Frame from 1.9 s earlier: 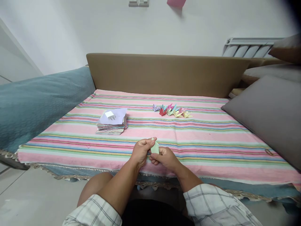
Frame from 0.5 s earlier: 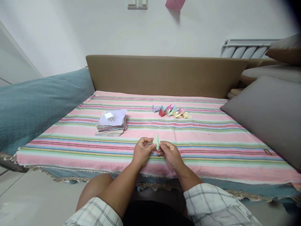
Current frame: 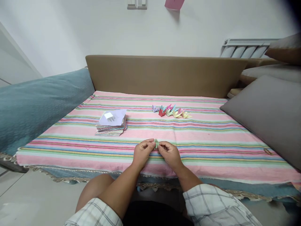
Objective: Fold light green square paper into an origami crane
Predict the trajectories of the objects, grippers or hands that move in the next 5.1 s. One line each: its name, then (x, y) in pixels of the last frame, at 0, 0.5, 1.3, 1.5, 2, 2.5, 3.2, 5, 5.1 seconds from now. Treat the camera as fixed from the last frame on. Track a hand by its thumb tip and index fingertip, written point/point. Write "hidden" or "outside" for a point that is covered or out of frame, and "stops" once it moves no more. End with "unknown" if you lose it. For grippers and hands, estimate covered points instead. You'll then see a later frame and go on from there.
left hand: (154, 143)/(155, 146) (155, 146)/(157, 146) (157, 147)/(158, 146) (156, 145)/(156, 149) (155, 142)/(156, 145) (157, 144)/(154, 146) (157, 142)/(157, 152) (151, 138)/(152, 150) unknown
right hand: (158, 146)/(157, 146) (158, 147)/(157, 146) (159, 143)/(160, 144) (159, 142)/(158, 143) (159, 143)/(158, 144) (159, 142)/(158, 146) (158, 143)/(157, 149) (163, 139)/(160, 150) (164, 138)/(160, 149)

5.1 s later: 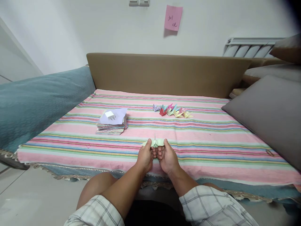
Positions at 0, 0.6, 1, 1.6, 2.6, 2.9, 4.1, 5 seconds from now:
light green origami crane: (156, 143) (155, 143) (156, 143) (157, 143) (154, 138) (153, 137) (156, 126) (154, 112)
right hand: (165, 138)/(161, 149) (166, 137)/(165, 145) (166, 138)/(162, 144) (162, 140)/(162, 145) (164, 140)/(163, 145) (165, 139)/(161, 145) (160, 127)/(160, 129) (156, 113)/(156, 115)

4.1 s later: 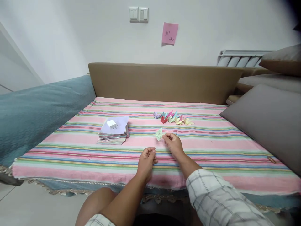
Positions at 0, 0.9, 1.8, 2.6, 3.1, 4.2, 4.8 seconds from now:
light green origami crane: (159, 134) (156, 121) stops
light green square paper sheet: hidden hidden hidden (123, 131) hidden (122, 128) (128, 125)
left hand: (157, 150)/(154, 149) (157, 150)/(156, 153) (132, 137)/(132, 136) (118, 133)/(119, 133) (118, 133)/(118, 135) (120, 134)/(121, 132) (119, 135)/(119, 131)
right hand: (163, 135)/(163, 137) (158, 120)/(157, 123) (159, 141)/(160, 144) (127, 131)/(124, 129) unknown

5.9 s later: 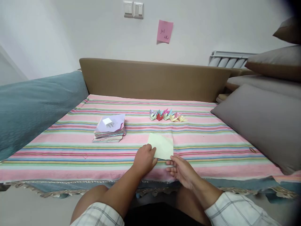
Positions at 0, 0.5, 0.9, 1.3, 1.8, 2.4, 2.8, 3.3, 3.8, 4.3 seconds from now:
light green square paper sheet: (160, 146) (158, 149) (156, 147) (155, 150) (155, 150) (154, 143) stops
left hand: (156, 158)/(155, 151) (146, 152)/(150, 150) (144, 152)/(147, 149) (142, 154)/(141, 149) (141, 154)/(140, 148) (140, 148)/(138, 150) (140, 146)/(137, 150) (140, 147)/(140, 142) (164, 169)/(162, 151) (161, 165)/(162, 150)
right hand: (171, 155)/(171, 158) (170, 154)/(167, 145) (163, 157)/(161, 148) (167, 155)/(165, 149) (169, 154)/(166, 149) (169, 149)/(167, 150) (168, 146)/(169, 150) (168, 146)/(172, 149) (168, 146)/(170, 147) (156, 161)/(153, 148)

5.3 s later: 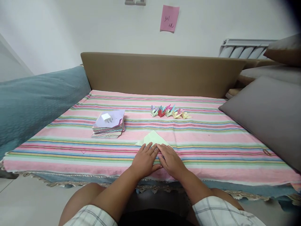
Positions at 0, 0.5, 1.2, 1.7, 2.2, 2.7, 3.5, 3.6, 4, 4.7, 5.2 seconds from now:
left hand: (162, 166)/(160, 148) (154, 166)/(150, 148) (159, 171)/(157, 154) (160, 172)/(156, 152) (155, 170)/(149, 152) (153, 170)/(146, 151) (152, 170)/(144, 149) (151, 170)/(144, 150) (150, 170)/(144, 150) (150, 170)/(144, 150) (149, 166)/(145, 148)
right hand: (161, 156)/(156, 145) (161, 155)/(156, 144) (161, 154)/(157, 146) (162, 154)/(157, 147) (169, 150)/(165, 147) (172, 148)/(169, 147) (171, 148)/(169, 147) (171, 148)/(169, 147) (171, 148)/(169, 147) (168, 147)/(168, 142) (168, 148)/(166, 146)

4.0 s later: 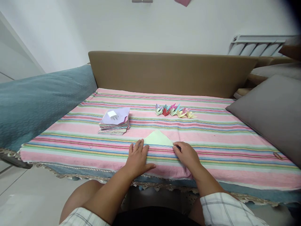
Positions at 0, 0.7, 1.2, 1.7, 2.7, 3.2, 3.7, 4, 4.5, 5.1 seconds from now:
light green square paper sheet: (158, 139) (157, 138) (158, 137) (162, 138) (161, 145) (160, 146) (159, 145) (159, 142) (159, 139) (159, 138)
left hand: (154, 167)/(148, 147) (153, 167)/(148, 147) (153, 163)/(149, 145) (148, 151)/(145, 135) (147, 152)/(151, 148) (147, 152)/(151, 147) (145, 149)/(147, 145) (144, 147)/(144, 146) (146, 143)/(142, 145) (145, 143)/(141, 143)
right hand: (175, 147)/(173, 145) (172, 145)/(172, 140) (172, 146)/(171, 144) (170, 153)/(165, 154) (165, 165)/(155, 156) (176, 152)/(169, 145) (177, 149)/(171, 145) (177, 148)/(173, 145) (175, 144)/(174, 147) (174, 142)/(178, 148)

